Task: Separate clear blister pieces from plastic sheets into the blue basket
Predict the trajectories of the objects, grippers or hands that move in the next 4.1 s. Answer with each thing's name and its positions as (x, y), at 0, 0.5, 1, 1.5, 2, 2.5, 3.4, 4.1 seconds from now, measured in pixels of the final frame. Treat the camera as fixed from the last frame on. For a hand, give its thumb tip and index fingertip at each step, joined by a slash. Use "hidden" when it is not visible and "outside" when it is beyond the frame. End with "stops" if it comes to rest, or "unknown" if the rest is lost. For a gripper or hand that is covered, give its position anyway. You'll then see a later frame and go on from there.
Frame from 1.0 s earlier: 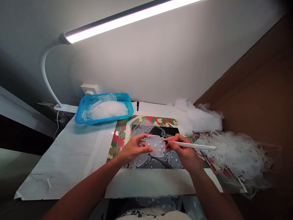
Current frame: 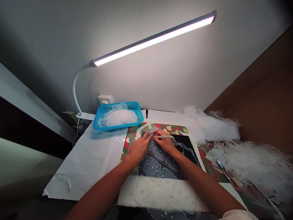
white craft knife: (163, 137) (158, 143) (178, 146) (170, 131) (180, 129) (183, 139) (188, 146) (191, 151)
clear plastic blister sheet: (158, 174) (157, 175) (159, 175) (161, 173) (163, 172) stops
bunch of clear blister pieces: (137, 150) (142, 149) (146, 148) (149, 146) (150, 144) (151, 145) (153, 148) (155, 150)
left hand: (144, 146)/(152, 137) (144, 147)/(151, 138) (154, 136)/(155, 140) (155, 141)/(156, 139) (153, 138)/(149, 138) (152, 138)/(150, 139) (157, 143)/(154, 144) (157, 144)/(154, 146)
right hand: (154, 136)/(156, 139) (153, 138)/(153, 141) (164, 139)/(164, 143) (158, 135)/(162, 137) (168, 129)/(173, 133) (168, 138)/(171, 143) (169, 142)/(169, 147) (170, 145)/(173, 151)

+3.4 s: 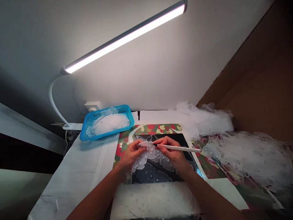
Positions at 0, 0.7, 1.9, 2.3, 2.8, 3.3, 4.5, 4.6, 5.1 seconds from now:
white craft knife: (179, 149) (181, 154) (198, 149) (201, 146) (208, 154) (197, 165) (191, 176) (189, 175) (215, 164)
clear plastic blister sheet: (156, 180) (156, 180) (156, 180) (161, 180) (164, 170) (160, 168) stops
small stack of clear blister pieces: hidden hidden (205, 186) (205, 186) (205, 186) (205, 186) (205, 186) (205, 186) (206, 173)
left hand: (147, 148)/(145, 148) (147, 149)/(146, 151) (117, 108)/(112, 107) (150, 142)/(152, 142) (172, 164)/(176, 157) (174, 176)/(180, 164) (172, 176)/(176, 163) (172, 176)/(177, 163) (180, 143)/(180, 153)
right hand: (159, 146)/(160, 150) (159, 150)/(163, 155) (177, 143)/(178, 146) (184, 144)/(189, 147) (190, 149)/(191, 152) (183, 163)/(186, 167) (180, 164)/(177, 165) (182, 158)/(176, 157) (194, 158)/(196, 162)

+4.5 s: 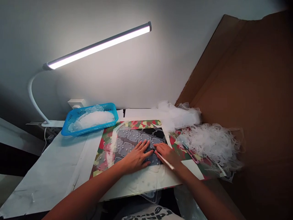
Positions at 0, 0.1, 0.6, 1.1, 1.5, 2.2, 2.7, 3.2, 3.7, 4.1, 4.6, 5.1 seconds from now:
white craft knife: (164, 160) (162, 159) (179, 147) (175, 133) (172, 132) (175, 148) (173, 147) (189, 159) (206, 162) (200, 179) (195, 182) (195, 183)
small stack of clear blister pieces: (156, 142) (156, 142) (157, 142) (156, 142) (155, 140) (152, 139) (156, 143) (158, 142) (171, 142) (179, 142) (178, 144) (176, 145)
small thread snips: (187, 150) (187, 150) (187, 150) (187, 150) (187, 150) (187, 150) (187, 150) (187, 149) (200, 148) (185, 151) (179, 150) (179, 151)
left hand: (149, 163)/(154, 152) (149, 163)/(154, 152) (156, 134)/(157, 143) (159, 141)/(157, 141) (155, 136)/(151, 138) (157, 142)/(153, 135) (158, 147)/(158, 138) (162, 146)/(154, 140) (172, 145)/(162, 141) (178, 146)/(167, 143) (178, 148)/(168, 146) (178, 151)/(168, 147)
right hand: (156, 151)/(154, 153) (157, 146)/(153, 146) (164, 144)/(167, 147) (161, 136)/(165, 139) (162, 132)/(166, 136) (164, 141)/(163, 144) (169, 141)/(167, 142) (190, 152)/(187, 147) (202, 148)/(199, 141) (186, 157)/(183, 141) (182, 157)/(180, 143) (182, 157)/(178, 145)

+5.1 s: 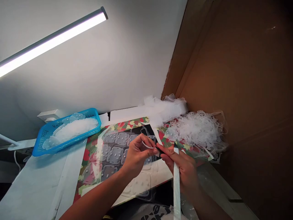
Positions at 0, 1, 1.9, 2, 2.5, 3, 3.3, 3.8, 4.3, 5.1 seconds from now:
white craft knife: (177, 183) (196, 138) (166, 135) (150, 140) (144, 143) (142, 153) (163, 126) (150, 126) (147, 128) (133, 140)
clear plastic blister sheet: (127, 164) (127, 164) (130, 160) (130, 159) (132, 158) (132, 158) (132, 158) (131, 159) (131, 159) (129, 162)
small stack of clear blister pieces: (150, 148) hidden hidden hidden hidden hidden hidden (135, 140) (132, 139) hidden
small thread snips: (161, 150) (199, 130) (174, 133) stops
left hand: (158, 152)/(148, 149) (143, 150)/(143, 144) (136, 160)/(135, 146) (135, 158)/(135, 146) (135, 160)/(135, 146) (135, 160)/(135, 147) (134, 156)/(134, 147) (134, 139)/(136, 136) (133, 136)/(132, 138) (121, 153)/(124, 145)
right hand: (164, 156)/(158, 144) (194, 130)/(195, 129) (154, 132)/(147, 137) (139, 139)/(136, 141) (135, 145)/(136, 147) (135, 143)/(133, 144) (151, 126)/(154, 129) (138, 130)/(142, 133) (138, 131)/(143, 133) (124, 142)/(126, 144)

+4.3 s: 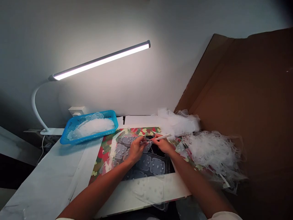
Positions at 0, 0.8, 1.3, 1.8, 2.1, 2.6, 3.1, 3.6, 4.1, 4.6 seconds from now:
white craft knife: (161, 137) (146, 146) (147, 147) (153, 143) (151, 134) (153, 132) (138, 141) (136, 141) (137, 140) (138, 144)
clear plastic blister sheet: (142, 165) (139, 168) (138, 168) (139, 169) (140, 171) (139, 166) (136, 170) stops
small stack of clear blister pieces: (146, 145) hidden hidden hidden (137, 147) (121, 141) hidden hidden hidden hidden
left hand: (147, 143)/(146, 145) (133, 157)/(136, 150) (132, 157)/(136, 150) unknown
right hand: (152, 139)/(156, 141) (138, 147)/(140, 149) (142, 142)/(142, 144) (142, 142)/(144, 146) (140, 138)/(145, 141) (146, 132)/(149, 135) (130, 142)/(131, 144) (130, 142)/(131, 144) (130, 140)/(132, 143) (130, 143)/(132, 146)

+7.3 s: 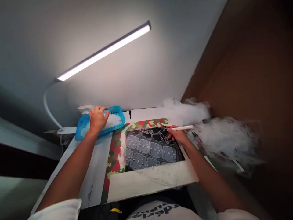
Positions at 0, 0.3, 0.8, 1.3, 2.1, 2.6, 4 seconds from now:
white craft knife: (181, 128) (180, 128) (187, 122) (181, 148) (178, 156) (206, 148) (181, 127)
clear plastic blister sheet: (152, 158) (151, 157) (152, 150) (149, 146) (148, 145) (148, 145) (144, 140)
clear blister piece: (169, 153) (169, 153) (169, 153) (169, 153) (169, 153) (180, 136) (162, 134)
left hand: (114, 112)/(113, 113) (143, 132)/(143, 131) (151, 136)/(155, 129) (160, 158)/(164, 148) (159, 162)/(167, 153) (161, 152)/(165, 147) (153, 126)/(149, 127)
right hand: (166, 128)/(168, 131) (169, 126)/(171, 129) (174, 122)/(177, 125) (170, 149)/(172, 151) (168, 146)/(165, 147) (187, 139)/(188, 144) (173, 129)/(174, 131)

